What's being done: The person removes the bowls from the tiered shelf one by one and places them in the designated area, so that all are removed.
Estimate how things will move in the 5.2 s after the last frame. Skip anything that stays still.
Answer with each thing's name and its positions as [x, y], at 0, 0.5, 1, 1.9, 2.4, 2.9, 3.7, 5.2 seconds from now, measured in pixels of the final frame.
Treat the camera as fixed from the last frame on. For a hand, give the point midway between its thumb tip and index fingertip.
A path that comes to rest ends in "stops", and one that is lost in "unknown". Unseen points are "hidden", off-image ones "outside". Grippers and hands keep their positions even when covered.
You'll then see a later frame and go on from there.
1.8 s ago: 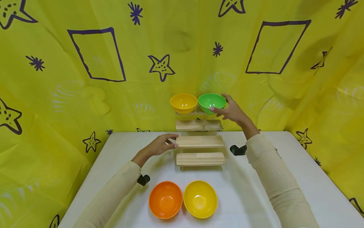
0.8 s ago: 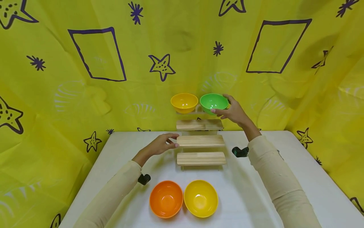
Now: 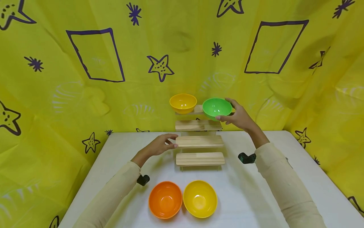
green plastic bowl: [217, 108] [219, 113] [221, 121] [228, 136] [233, 147] [236, 156] [240, 168] [237, 192]
right hand: [225, 107] [227, 112] [229, 120] [236, 136] [240, 147] [243, 156] [248, 169] [245, 191]

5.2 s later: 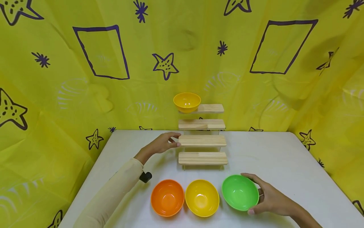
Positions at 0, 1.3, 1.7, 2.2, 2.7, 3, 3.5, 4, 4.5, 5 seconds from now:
right hand: [248, 192] [246, 197] [247, 198] [250, 193] [248, 166] [241, 147] [226, 126] [214, 109] [202, 102] [195, 100]

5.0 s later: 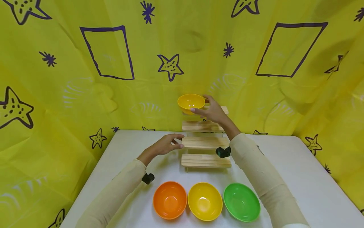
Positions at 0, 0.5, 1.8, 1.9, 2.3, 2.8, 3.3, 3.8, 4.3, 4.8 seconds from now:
yellow plastic bowl: [191, 104] [192, 104] [192, 104] [192, 104] [195, 105] [197, 109] [200, 117] [205, 123] [209, 127] [214, 131]
right hand: [200, 102] [198, 101] [199, 102] [199, 102] [202, 103] [204, 108] [206, 116] [212, 122] [216, 127] [221, 131]

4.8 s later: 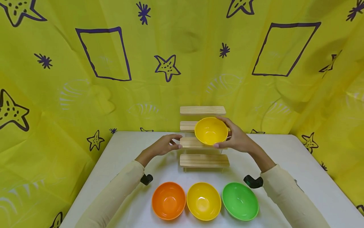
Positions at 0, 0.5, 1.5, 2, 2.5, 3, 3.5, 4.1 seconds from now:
yellow plastic bowl: [211, 131] [219, 136] [237, 150] [249, 160] [260, 170] [270, 182] [274, 192] hidden
right hand: [218, 131] [227, 136] [245, 151] [257, 161] [267, 171] [277, 182] [282, 191] unknown

